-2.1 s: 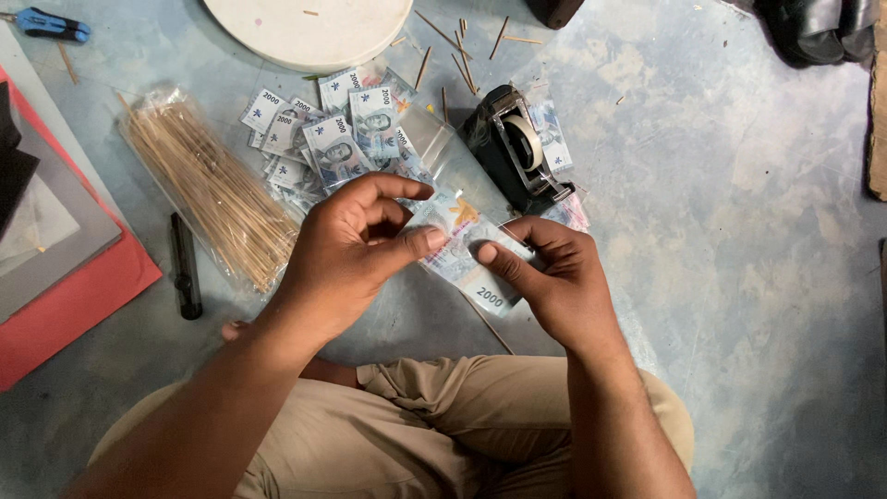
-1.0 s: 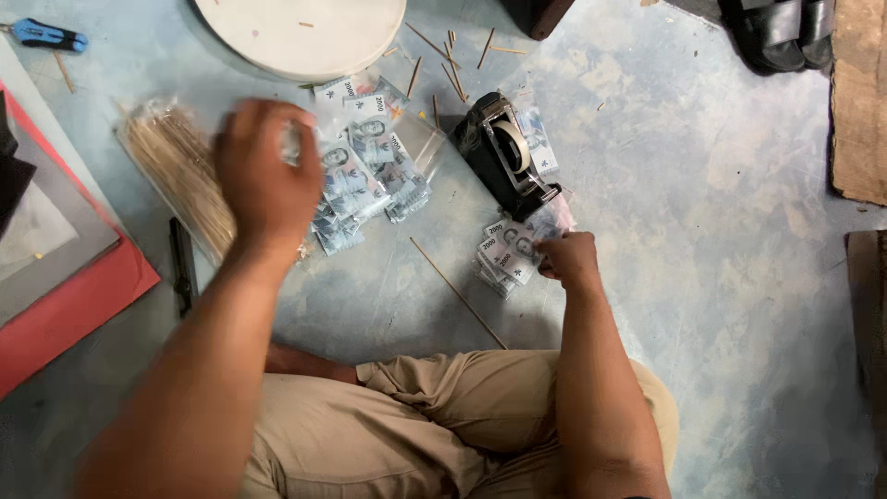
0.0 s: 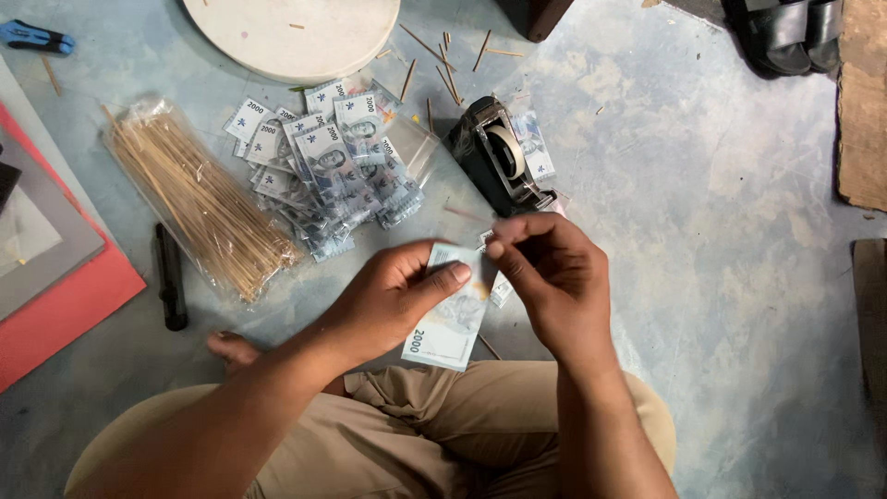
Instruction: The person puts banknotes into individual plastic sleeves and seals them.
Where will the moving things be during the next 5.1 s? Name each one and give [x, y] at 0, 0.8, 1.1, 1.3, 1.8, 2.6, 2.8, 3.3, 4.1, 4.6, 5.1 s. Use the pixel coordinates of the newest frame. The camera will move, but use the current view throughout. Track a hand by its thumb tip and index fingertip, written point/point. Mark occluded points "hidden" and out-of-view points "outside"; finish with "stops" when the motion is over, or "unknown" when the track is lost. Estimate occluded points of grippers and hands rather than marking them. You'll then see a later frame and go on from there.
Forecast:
2000 banknote in plastic sleeve: [449, 308] [437, 286] [444, 302] [440, 289] [425, 293] [425, 268] [437, 262] [454, 255] [420, 251] [307, 168] [295, 172]
2000 banknote in plastic sleeve: hidden hidden hidden [508, 247] [508, 247] [508, 247] [508, 247] hidden hidden [517, 247] [479, 245]
left hand: [473, 271]/[478, 291] [435, 248]/[438, 229] [437, 259]/[449, 259] [426, 256]/[440, 248] [408, 255]/[424, 247] [409, 249]/[422, 242] [409, 251]/[422, 238] [424, 268]/[440, 255] [406, 236]/[406, 200] [367, 252]/[347, 199] [495, 284]/[479, 211]
right hand: [493, 247]/[503, 229] [463, 269]/[476, 226] [469, 276]/[483, 222] [536, 200]/[543, 174] [536, 191]/[536, 192] [554, 221]/[543, 227] [468, 298]/[463, 274] [459, 267]/[494, 245] [453, 268]/[460, 228] [525, 251]/[551, 249] [456, 270]/[540, 191]

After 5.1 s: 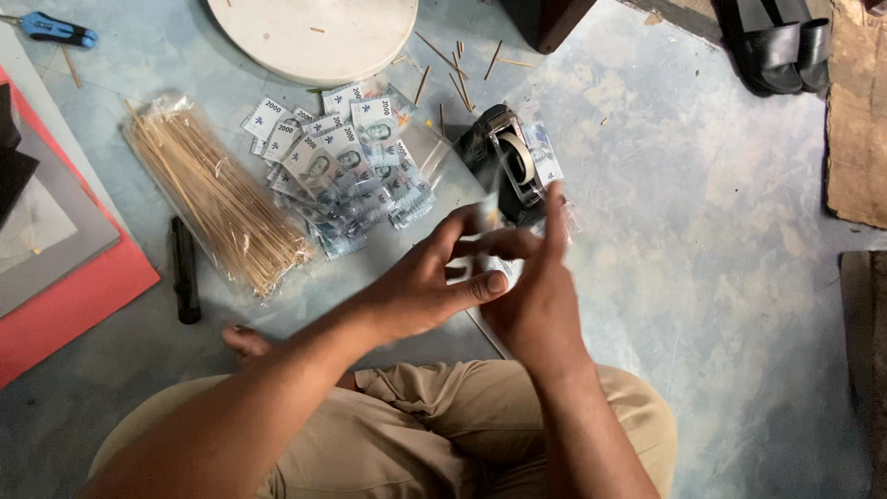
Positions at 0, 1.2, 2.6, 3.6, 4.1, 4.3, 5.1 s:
2000 banknote in plastic sleeve: [502, 243] [477, 272] [469, 293] [483, 253] [480, 264] [476, 272] [325, 183]
left hand: [521, 279]/[500, 211] [467, 257]/[475, 255] [456, 269]/[470, 266] [452, 252]/[471, 244] [455, 250]/[469, 242] [453, 244]/[464, 238] [367, 272]/[354, 214]
right hand: [479, 266]/[563, 193] [498, 259]/[509, 226] [560, 220]/[559, 228] [488, 271]/[501, 240] [492, 264]/[508, 215] [467, 262]/[490, 274] [527, 249]/[562, 251]

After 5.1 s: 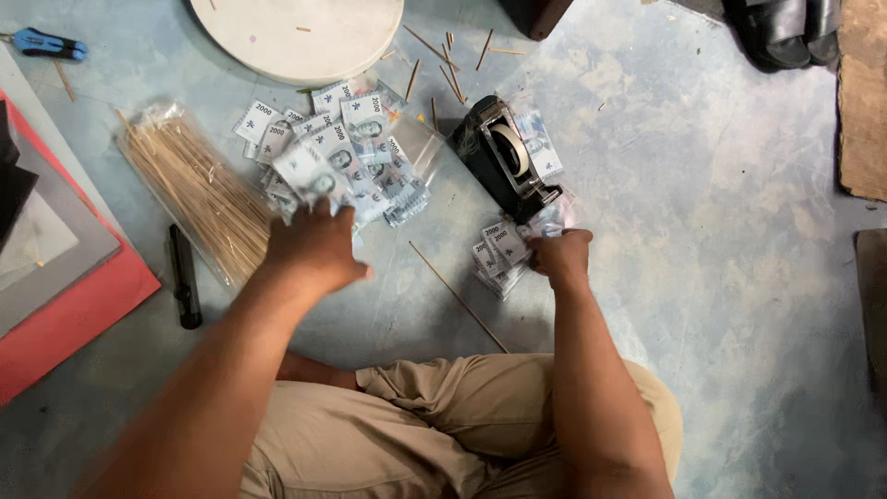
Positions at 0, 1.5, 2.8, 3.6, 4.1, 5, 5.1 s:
2000 banknote in plastic sleeve: [523, 240] [449, 276] [454, 311] [449, 288] [454, 259] [453, 272] [456, 265]
left hand: [365, 269]/[349, 211] [447, 243]/[458, 224] [442, 282]/[464, 273] [435, 261]/[449, 253] [436, 250]/[450, 238] stops
right hand: [529, 239]/[565, 239] [514, 255]/[491, 248] [542, 181]/[542, 189] [570, 218]/[566, 221] [469, 276]/[480, 230] [473, 264]/[487, 213] [459, 259]/[470, 263]

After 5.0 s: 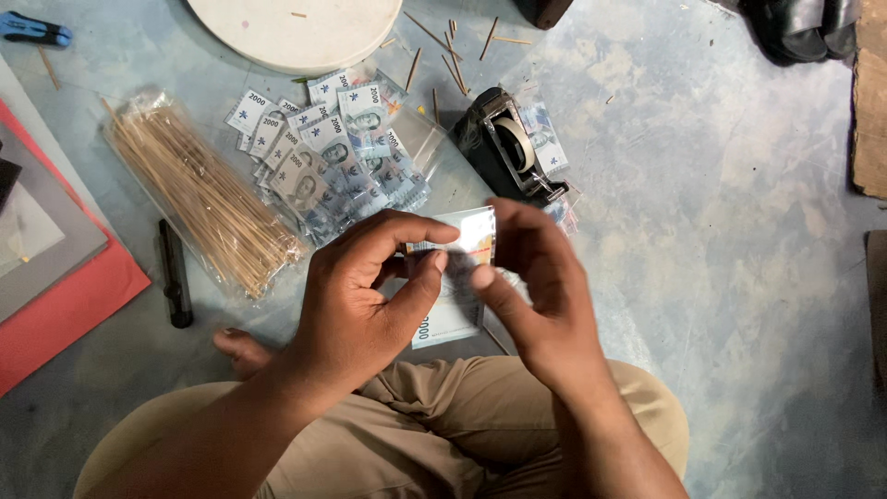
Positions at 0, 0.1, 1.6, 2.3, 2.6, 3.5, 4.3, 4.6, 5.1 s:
2000 banknote in plastic sleeve: [452, 277] [455, 269] [265, 132] stops
2000 banknote in plastic sleeve: hidden hidden [587, 210] [457, 295] [444, 289] [444, 312] [442, 295] [454, 271] [466, 255]
left hand: [438, 252]/[451, 240] [437, 255]/[455, 240] [436, 240]/[424, 203] [471, 257]/[484, 250] [444, 249]/[452, 241] [441, 264]/[454, 264] [428, 254]/[445, 251] [429, 249]/[446, 242] [436, 257]/[449, 247]
right hand: [474, 271]/[489, 216] [458, 264]/[470, 269] [594, 214]/[606, 204] [507, 245]/[517, 236] [518, 264]/[489, 256] [547, 186]/[548, 182] [571, 201]/[567, 210] [483, 285]/[478, 268] [465, 266]/[507, 249]

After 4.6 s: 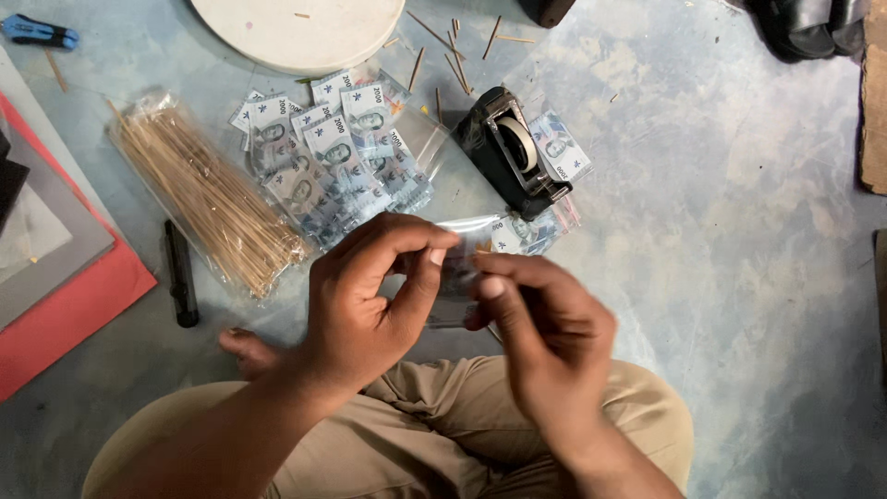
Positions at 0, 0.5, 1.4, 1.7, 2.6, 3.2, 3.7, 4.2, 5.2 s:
2000 banknote in plastic sleeve: [457, 270] [471, 254] [350, 191] [367, 183] [383, 261] [346, 160] stops
2000 banknote in plastic sleeve: hidden hidden [525, 233] [528, 238] [560, 228] [580, 226] [488, 309] [443, 334] [454, 278]
left hand: [433, 249]/[450, 242] [440, 257]/[453, 247] [342, 187]/[352, 168] [378, 223]/[378, 201] [387, 238]/[389, 231] [367, 213]/[360, 186] [487, 286]/[477, 211] [470, 288]/[503, 285] [449, 256]/[461, 246]
right hand: [486, 285]/[481, 267] [469, 266]/[510, 249] [568, 205]/[589, 208] [546, 230]/[582, 226] [592, 234]/[610, 219] [627, 202]/[660, 174] [487, 271]/[488, 190] [477, 266]/[484, 249] [496, 247]/[510, 213]

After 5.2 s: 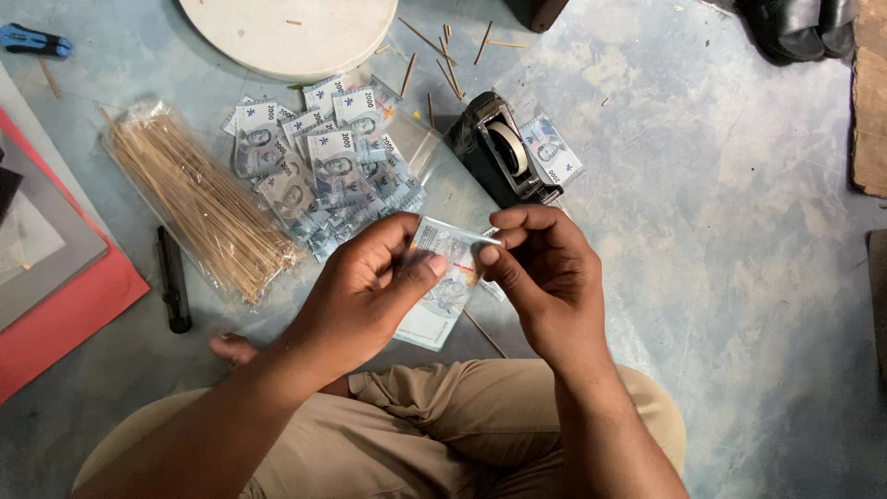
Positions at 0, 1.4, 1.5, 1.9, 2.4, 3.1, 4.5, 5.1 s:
2000 banknote in plastic sleeve: [441, 283] [434, 313] [430, 307] [427, 275] [441, 260] [440, 282] [332, 169] [329, 169]
2000 banknote in plastic sleeve: [508, 252] [508, 252] [508, 252] [508, 252] [508, 252] [508, 252] [526, 249] [562, 239]
left hand: [435, 261]/[448, 251] [426, 280]/[448, 280] [418, 276]/[440, 275] [408, 259]/[430, 249] [419, 257]/[438, 250] [418, 259]/[436, 249] [368, 256]/[358, 196] [401, 260]/[403, 208]
right hand: [482, 251]/[497, 218] [561, 207]/[558, 210] [582, 219]/[567, 226] [537, 228]/[522, 248] [463, 281]/[504, 251] [463, 277]/[500, 238] [537, 241]/[583, 235] [576, 226]/[644, 192]

